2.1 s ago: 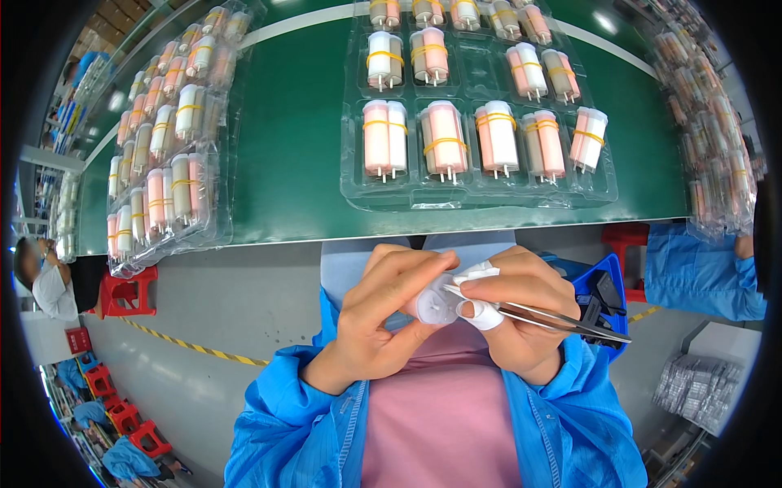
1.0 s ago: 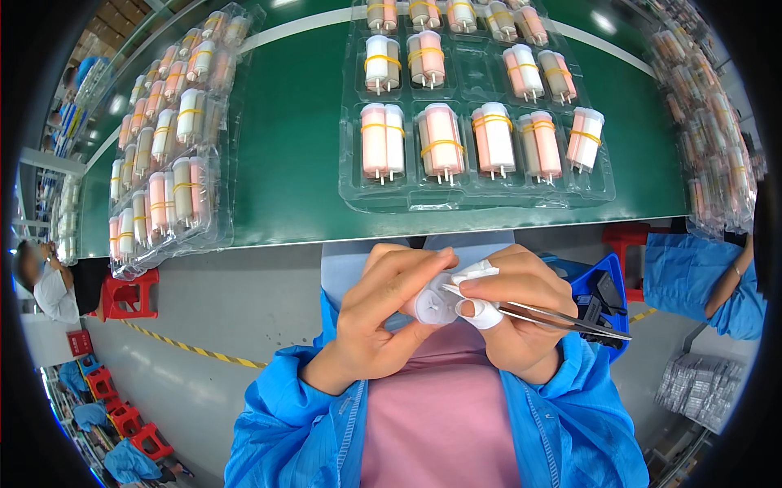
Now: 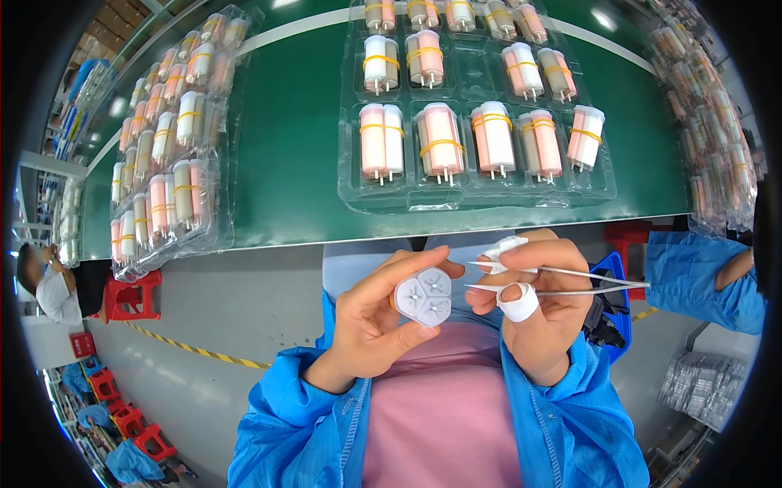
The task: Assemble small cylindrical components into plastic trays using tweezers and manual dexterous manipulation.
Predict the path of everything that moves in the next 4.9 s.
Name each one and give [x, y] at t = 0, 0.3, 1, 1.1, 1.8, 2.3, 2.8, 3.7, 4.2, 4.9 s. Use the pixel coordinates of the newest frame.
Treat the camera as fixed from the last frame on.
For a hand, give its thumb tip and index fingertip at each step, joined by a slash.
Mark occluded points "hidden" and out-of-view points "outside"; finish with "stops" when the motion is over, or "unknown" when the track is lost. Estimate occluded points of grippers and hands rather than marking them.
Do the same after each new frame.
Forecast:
metal tweezers with white tips: [556, 281] [551, 276] [548, 280] [548, 281] [550, 320] [569, 288] [596, 357] [654, 262] [691, 298] [695, 147]
rubber-banded bundle of small cylinders: [423, 296] [429, 302] [433, 302] [432, 303] [422, 312] [403, 310] [341, 310] [370, 237] [467, 216] [523, 171]
left hand: [445, 333]/[443, 247] [447, 326]/[446, 255] [436, 319]/[449, 259] [432, 317]/[449, 259] [435, 340]/[441, 270] [407, 324]/[428, 258] [357, 326]/[355, 237] [379, 254]/[403, 146] [485, 293]/[527, 122] [490, 178]/[583, 108]
right hand: [489, 298]/[500, 259] [487, 292]/[489, 266] [476, 293]/[480, 273] [475, 292]/[478, 276] [465, 326]/[464, 311] [470, 315]/[461, 299] [406, 359]/[401, 320] [451, 248]/[456, 194] [538, 258]/[578, 206] [633, 150]/[623, 136]

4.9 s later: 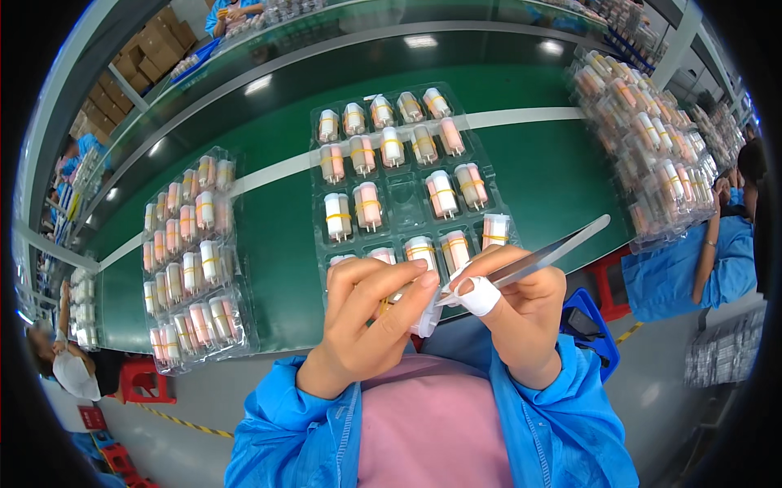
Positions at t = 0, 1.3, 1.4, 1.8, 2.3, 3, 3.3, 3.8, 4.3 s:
metal tweezers with white tips: [525, 264] [511, 315] [512, 309] [514, 295] [514, 265] [506, 263] [510, 273] [505, 265] [511, 285]
left hand: [401, 306]/[432, 273] [428, 330]/[426, 254] [428, 331]/[425, 256] [428, 332]/[425, 259] [430, 337]/[431, 269] [425, 329]/[424, 262] stops
right hand: [461, 291]/[457, 283] [434, 318]/[442, 296] [437, 316]/[443, 291] [442, 307]/[445, 287] [461, 287]/[455, 272] [454, 283]/[450, 268] [448, 288]/[448, 271] [459, 282]/[451, 266] [447, 299]/[450, 281]

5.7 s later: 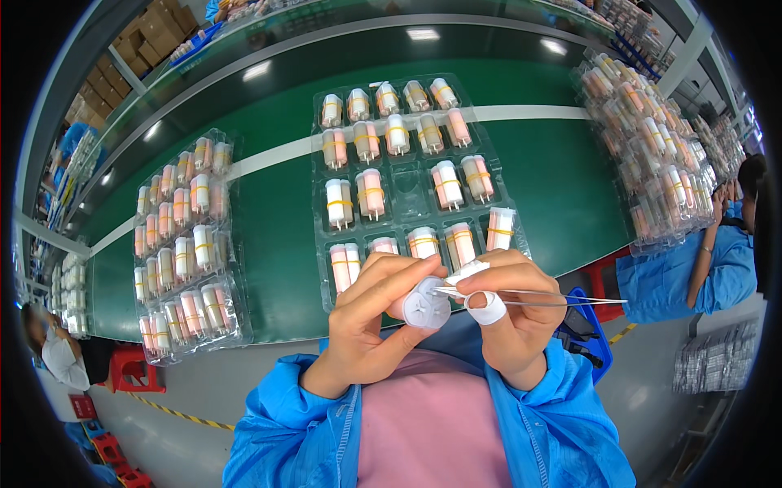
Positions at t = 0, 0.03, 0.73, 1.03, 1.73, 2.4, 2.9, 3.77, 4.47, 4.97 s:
metal tweezers with white tips: [529, 298] [529, 298] [528, 305] [527, 304] [528, 308] [525, 316] [552, 266] [531, 298] [522, 296] [522, 298]
rubber-banded bundle of small cylinders: [420, 303] [421, 303] [418, 305] [416, 304] [416, 306] [417, 302] [410, 297] [419, 285] stops
left hand: [435, 325]/[435, 257] [435, 324]/[435, 257] [434, 326]/[434, 260] [429, 323]/[431, 261] [434, 329]/[433, 259] [428, 320]/[431, 259] [433, 331]/[423, 249] [430, 310]/[417, 254] [431, 313]/[423, 261] [433, 314]/[424, 259]
right hand: [459, 300]/[464, 281] [458, 300]/[463, 281] [455, 305]/[458, 287] [450, 302]/[450, 288] [452, 306]/[454, 288] [446, 303]/[447, 289] [506, 279]/[513, 243] [469, 303]/[478, 276] [456, 301]/[461, 282] [455, 303]/[461, 284]

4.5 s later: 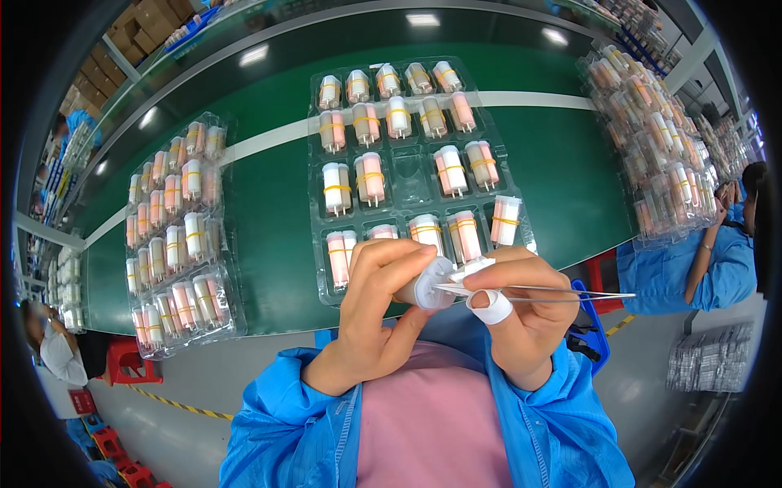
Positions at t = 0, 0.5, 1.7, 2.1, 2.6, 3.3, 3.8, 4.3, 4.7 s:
rubber-banded bundle of small cylinders: [425, 283] [426, 282] [423, 276] [429, 285] [431, 287] [425, 298] stops
left hand: [435, 306]/[429, 252] [437, 307]/[430, 250] [427, 299]/[436, 245] [442, 312]/[437, 251] [440, 312]/[443, 256] [439, 314]/[428, 267] stops

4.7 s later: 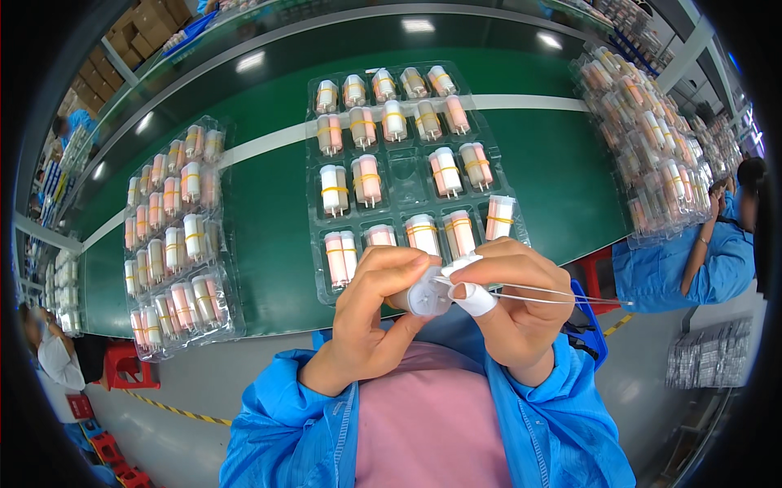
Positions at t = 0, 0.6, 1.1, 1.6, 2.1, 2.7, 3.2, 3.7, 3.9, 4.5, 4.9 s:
metal tweezers with white tips: [534, 293] [538, 280] [535, 290] [537, 269] [544, 281] [575, 237] [571, 214] [544, 204] [560, 215] [538, 244] [528, 268]
rubber-banded bundle of small cylinders: [423, 292] [420, 289] [423, 291] [423, 291] [420, 293] [379, 212] [392, 195] [403, 181] [407, 176] stops
rubber-banded bundle of small cylinders: [445, 172] [445, 172] [445, 172] [445, 172] [445, 172] [445, 172] [445, 172] [457, 168] [442, 177] [418, 243] [416, 255]
left hand: [434, 310]/[425, 266] [435, 317]/[426, 259] [437, 314]/[428, 263] [428, 307]/[425, 263] [435, 317]/[426, 264] [401, 226]/[384, 167] [425, 162]/[411, 141] [462, 182]/[451, 147] [452, 192]/[433, 154] [433, 271]/[426, 201] [429, 279]/[427, 211]
right hand: [457, 288]/[458, 274] [465, 284]/[470, 264] [460, 285]/[462, 270] [463, 278]/[464, 264] [469, 285]/[473, 269] [531, 227]/[537, 209] [543, 206]/[544, 191] [510, 202]/[509, 192] [531, 210]/[529, 198] [470, 266]/[473, 228] [448, 286]/[453, 252]

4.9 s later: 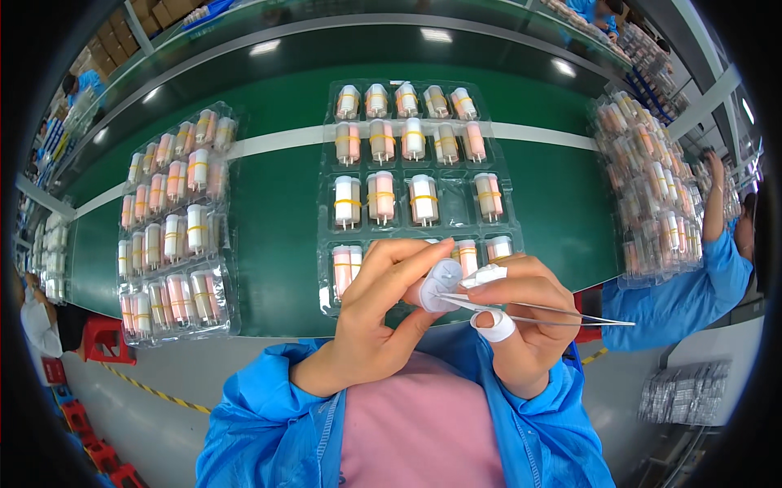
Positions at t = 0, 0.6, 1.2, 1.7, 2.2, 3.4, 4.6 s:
metal tweezers with white tips: [538, 312] [536, 311] [537, 313] [537, 318] [538, 322] [554, 323] [530, 336]
rubber-banded bundle of small cylinders: [434, 285] [436, 286] [436, 289] [437, 290] [437, 289] [446, 310] [438, 295]
left hand: [438, 306]/[449, 245] [437, 310]/[449, 244] [439, 314]/[449, 248] [440, 314]/[448, 251] [431, 309]/[454, 252] [448, 325]/[462, 264] [428, 309]/[460, 262]
right hand: [461, 319]/[473, 290] [464, 311]/[471, 287] [469, 311]/[479, 289] [468, 314]/[477, 289] [468, 308]/[471, 295] [487, 315]/[498, 292] [470, 308]/[473, 290]

